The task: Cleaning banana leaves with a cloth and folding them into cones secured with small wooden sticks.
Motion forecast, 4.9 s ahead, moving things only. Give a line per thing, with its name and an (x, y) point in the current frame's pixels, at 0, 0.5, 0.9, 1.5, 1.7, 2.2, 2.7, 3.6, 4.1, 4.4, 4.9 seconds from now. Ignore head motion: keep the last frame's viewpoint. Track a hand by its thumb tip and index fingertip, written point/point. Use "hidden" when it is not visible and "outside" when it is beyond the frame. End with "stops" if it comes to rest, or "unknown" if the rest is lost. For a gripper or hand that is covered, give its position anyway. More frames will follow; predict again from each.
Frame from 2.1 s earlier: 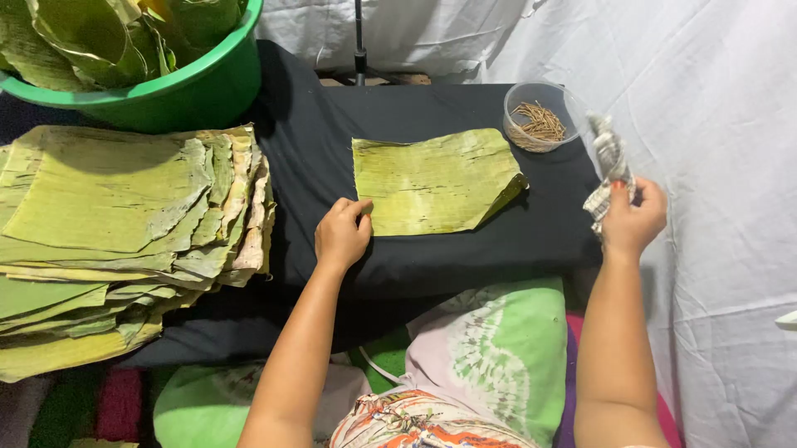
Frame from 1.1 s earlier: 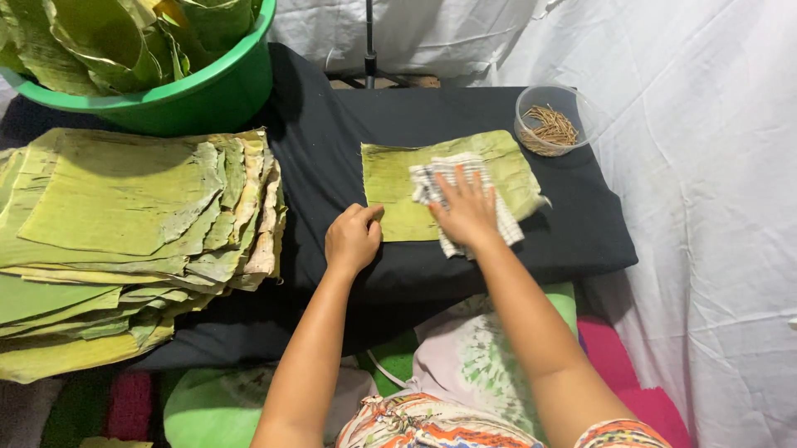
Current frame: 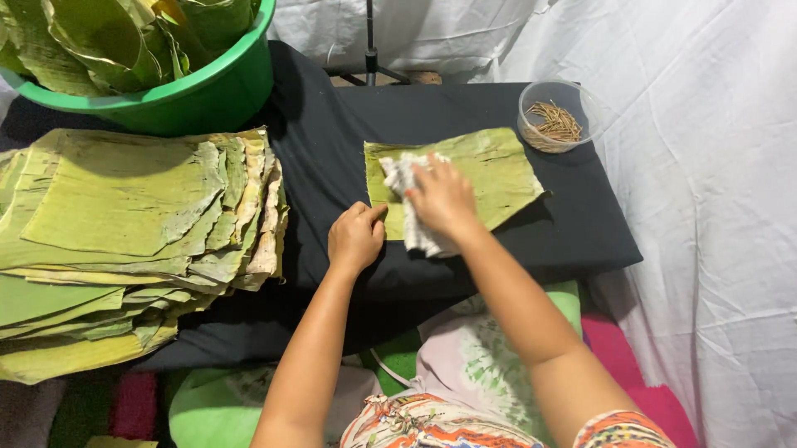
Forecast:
white checkered cloth: (418, 199) (496, 183) (514, 176) (444, 172) (476, 164) (511, 154) (456, 208) (445, 195) (362, 183) (393, 131) (411, 167)
left hand: (377, 223)/(385, 209) (376, 223)/(384, 209) (376, 224)/(385, 209) (375, 226)/(383, 212) (374, 226)/(383, 211) (375, 225)/(384, 212) (375, 222)/(382, 209) (499, 224)/(479, 193) (387, 188)/(383, 190) (430, 155)/(431, 144) (457, 193)/(448, 167)
right hand: (409, 190)/(412, 169) (478, 181)/(481, 162) (515, 168)/(514, 152) (428, 174)/(431, 150) (454, 171)/(463, 145) (530, 153)/(525, 127) (531, 191)/(542, 172) (537, 212)/(543, 192) stops

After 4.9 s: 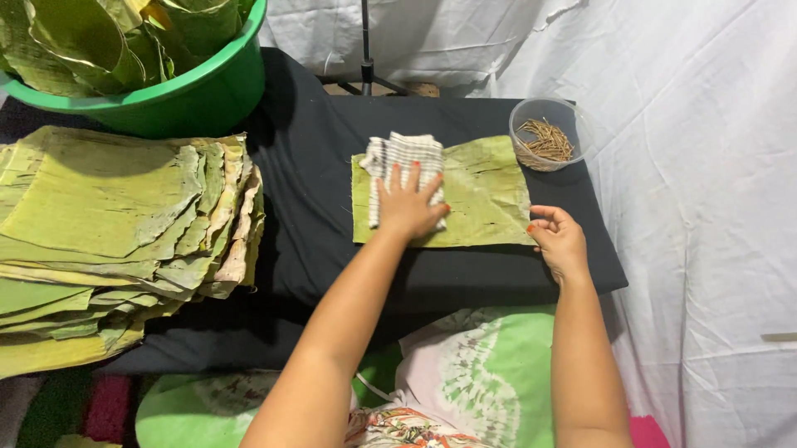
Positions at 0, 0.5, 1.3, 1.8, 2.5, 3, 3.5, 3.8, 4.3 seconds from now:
white checkered cloth: (405, 178) (361, 149) (385, 195) (344, 142) (390, 179) (362, 158) (388, 203) (359, 195) (297, 175)
left hand: (449, 205)/(441, 179) (373, 154)/(371, 136) (439, 219)/(428, 197) (369, 169)/(378, 135) (432, 200)/(418, 170) (377, 157)/(371, 146) (455, 237)/(439, 209) (402, 223)/(400, 202) (326, 181)/(335, 165)

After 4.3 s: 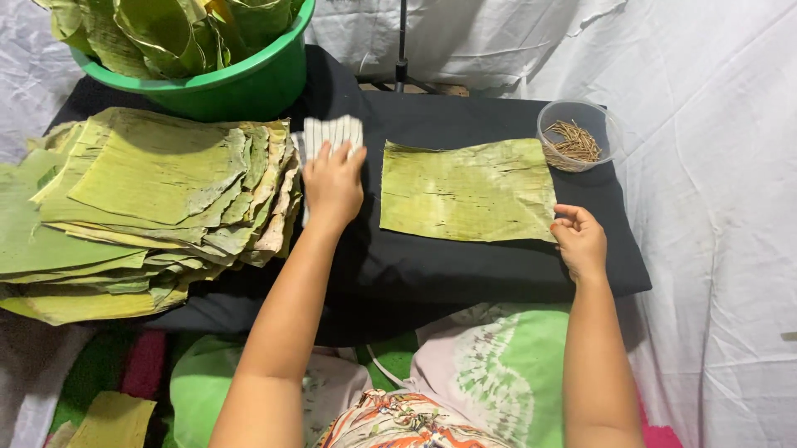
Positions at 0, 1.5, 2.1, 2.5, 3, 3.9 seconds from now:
white checkered cloth: (329, 159) (326, 190) stops
rectangular banana leaf piece: (468, 192) (482, 199) (462, 194) (453, 197) stops
left hand: (356, 166)/(365, 151) (362, 177)/(372, 171) (370, 158)/(373, 152) (371, 161)/(373, 160) (377, 170)/(379, 157) (366, 195)/(357, 177)
right hand: (554, 229)/(556, 209) (590, 200)/(593, 199) (570, 162)/(576, 159) (533, 198)/(549, 164) (531, 196)/(524, 178) (536, 212)/(527, 200)

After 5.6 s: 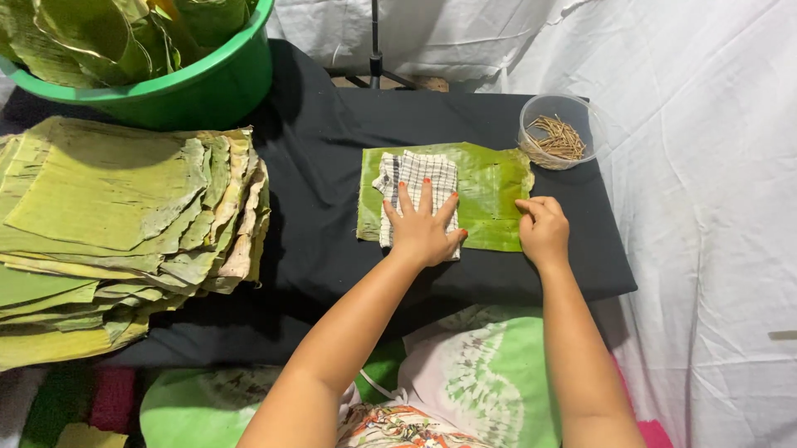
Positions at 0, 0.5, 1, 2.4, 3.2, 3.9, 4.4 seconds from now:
white checkered cloth: (418, 200) (370, 195) (442, 203) (436, 203) (379, 193) (454, 203) (422, 178)
left hand: (463, 231)/(452, 199) (404, 211)/(400, 190) (473, 214)/(473, 188) (470, 206)/(455, 169) (405, 214)/(395, 189) (480, 218)/(472, 187) (455, 197)/(444, 172)

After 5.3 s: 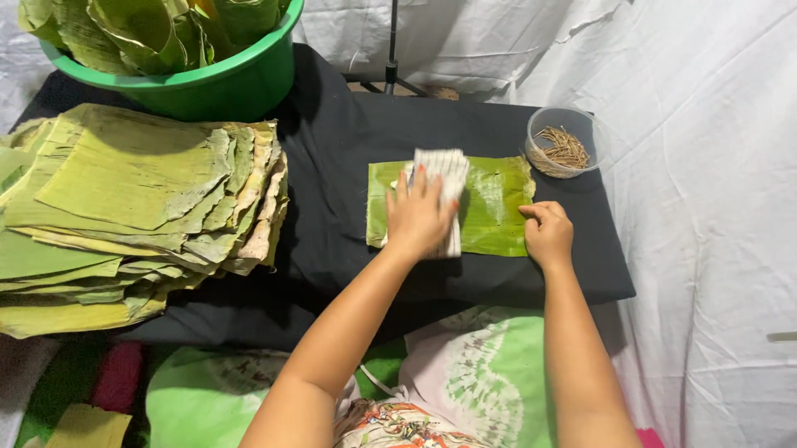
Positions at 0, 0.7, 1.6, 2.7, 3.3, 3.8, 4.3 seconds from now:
white checkered cloth: (430, 199) (431, 210) (527, 208) (497, 177) (422, 195) (493, 177) (422, 207)
left hand: (453, 204)/(438, 182) (385, 215)/(381, 195) (383, 218)/(381, 196) (374, 214)/(384, 200) stops
right hand: (534, 221)/(520, 210) (434, 207)/(437, 194) (544, 206)/(539, 192) (493, 183)/(489, 167) (412, 205)/(411, 178) (494, 178)/(488, 163) (428, 205)/(418, 186)

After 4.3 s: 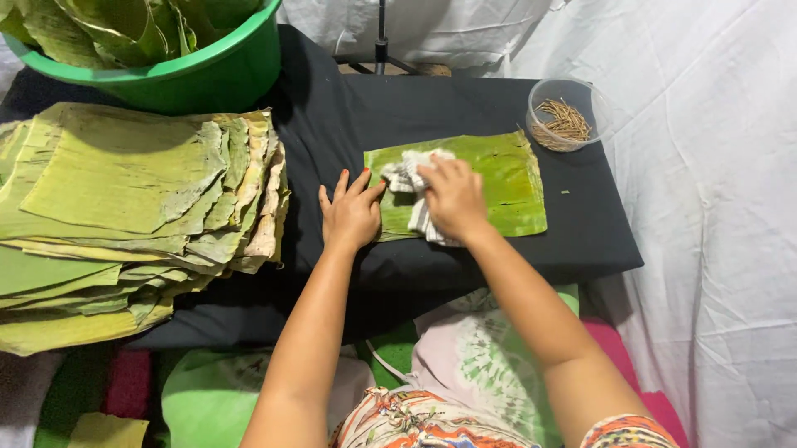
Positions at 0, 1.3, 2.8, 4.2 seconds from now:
white checkered cloth: (423, 192) (453, 179) (555, 203) (599, 218)
left hand: (372, 202)/(384, 187) (369, 202)/(382, 186) (370, 200)/(382, 184) (368, 229)/(377, 217)
right hand: (429, 190)/(418, 170) (463, 178)/(451, 155) (555, 203)/(542, 184) (542, 230)/(537, 215)

